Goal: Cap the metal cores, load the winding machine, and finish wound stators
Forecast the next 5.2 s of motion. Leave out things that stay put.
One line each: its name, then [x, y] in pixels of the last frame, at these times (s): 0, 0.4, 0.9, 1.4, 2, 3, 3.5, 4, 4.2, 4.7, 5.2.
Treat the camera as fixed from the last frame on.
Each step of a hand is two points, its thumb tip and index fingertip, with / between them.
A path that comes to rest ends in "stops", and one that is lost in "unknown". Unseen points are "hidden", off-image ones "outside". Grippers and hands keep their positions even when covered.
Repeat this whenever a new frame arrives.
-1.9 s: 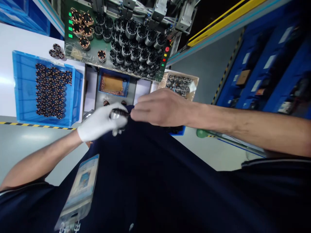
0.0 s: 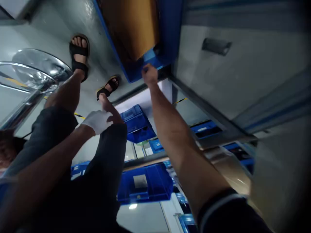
copper-wound stator: hidden hidden [158, 50] [133, 98] hidden hidden hidden hidden hidden hidden hidden
left hand: [113, 120]/[110, 120] [123, 112]/[124, 107] [125, 109]/[126, 105] [99, 118]/[94, 103] unknown
right hand: [144, 71]/[143, 69] [159, 54]/[156, 55] [154, 53]/[155, 58] [111, 120]/[111, 110] unknown

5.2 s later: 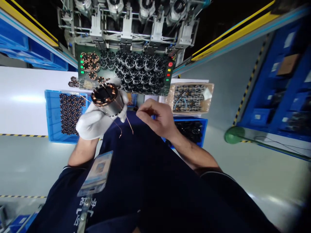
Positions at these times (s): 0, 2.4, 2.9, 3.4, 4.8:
copper-wound stator: [108, 100] hidden [97, 115] hidden [121, 115]
right hand: [133, 116]/[135, 117] [129, 106]/[132, 108] [100, 110]/[106, 113] [112, 107]/[112, 103] [134, 107]/[117, 96]

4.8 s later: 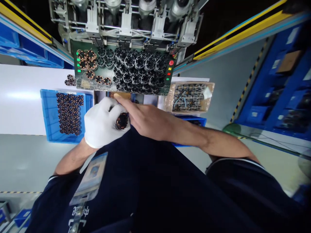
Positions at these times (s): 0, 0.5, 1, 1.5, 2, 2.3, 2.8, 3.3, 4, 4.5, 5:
copper-wound stator: [121, 120] [111, 121] [117, 131] [120, 125] [108, 121] [82, 119] [67, 108] [75, 80] [91, 81] stops
copper-wound stator: [90, 75] [90, 75] [90, 75] [90, 75] [90, 75] [90, 75] [88, 78] [114, 105] [110, 111] [112, 111] [81, 110]
left hand: [125, 119]/[125, 111] [115, 109]/[122, 127] [133, 120]/[130, 129] [126, 122]/[130, 119] [117, 124]/[118, 120] [91, 119]/[94, 114] [80, 110]/[73, 104] [97, 80]/[94, 79] [123, 122]/[121, 110] [134, 118]/[121, 107] [112, 117]/[94, 97]
right hand: [134, 113]/[116, 101] [124, 119]/[135, 124] [126, 130]/[142, 127] [125, 132]/[140, 132] [115, 130]/[128, 128] [98, 102]/[101, 99] [87, 84]/[93, 85] [110, 112]/[114, 112] [130, 112]/[126, 113] [134, 121]/[131, 121] [123, 139]/[122, 136]

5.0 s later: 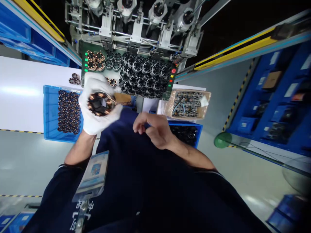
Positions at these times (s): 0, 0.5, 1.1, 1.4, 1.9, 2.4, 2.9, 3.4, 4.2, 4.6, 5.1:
copper-wound stator: [101, 104] [115, 110] [116, 107] [137, 122] [122, 125] [131, 127] [132, 128] [127, 135] [126, 126] [117, 115] [108, 88]
left hand: [129, 112]/[111, 93] [125, 109]/[125, 105] [135, 109]/[125, 100] [148, 127]/[141, 97] [131, 127]/[129, 118] [131, 125]/[132, 117] [131, 115]/[132, 137] [138, 124]/[138, 130] [129, 126]/[130, 123] [122, 120]/[121, 111] [116, 90]/[107, 85]
right hand: [139, 134]/[133, 132] [128, 128]/[139, 134] [140, 133]/[150, 136] [132, 113]/[135, 114] [165, 102]/[161, 102] [139, 122]/[126, 113] [140, 130]/[150, 136] [134, 131]/[145, 132] [138, 130]/[142, 126] [135, 115]/[135, 115] [143, 120]/[143, 118]

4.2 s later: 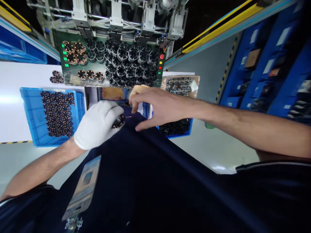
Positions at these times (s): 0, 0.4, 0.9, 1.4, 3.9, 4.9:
copper-wound stator: [117, 120] [107, 110] [96, 84] [97, 79] stops
copper-wound stator: [72, 58] [72, 58] [72, 58] [72, 58] [122, 105] [114, 118]
left hand: [122, 121]/[122, 117] [114, 115]/[112, 106] [105, 85]/[95, 81] unknown
right hand: [130, 123]/[135, 118] [126, 108]/[127, 109] [137, 112]/[137, 111] [105, 102]/[106, 101] [136, 118]/[144, 129] [125, 115]/[125, 110]

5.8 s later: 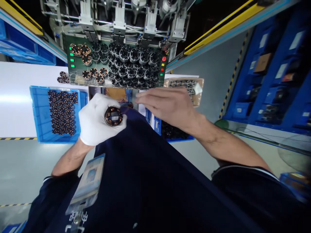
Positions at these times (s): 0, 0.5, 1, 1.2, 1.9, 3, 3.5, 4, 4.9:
copper-wound stator: [114, 116] [116, 128] [125, 114] [123, 127] [123, 119] [93, 83] [89, 92] [93, 80] [83, 69]
copper-wound stator: [87, 60] [87, 60] [87, 60] [87, 60] [87, 60] [87, 60] [91, 62] [90, 81] [118, 105]
left hand: [124, 116]/[120, 108] [134, 134]/[126, 120] [120, 133]/[115, 122] [134, 126]/[133, 126] [128, 122]/[128, 121] [99, 85]/[91, 81] [98, 96]/[92, 91] [98, 81]/[94, 81] [124, 125]/[122, 89]
right hand: [136, 106]/[127, 105] [130, 122]/[135, 126] [133, 112]/[143, 117] [132, 121]/[146, 124] [131, 117]/[144, 116] [111, 98]/[112, 98] [80, 70]/[84, 66] [85, 87]/[96, 88] [118, 112]/[117, 109]

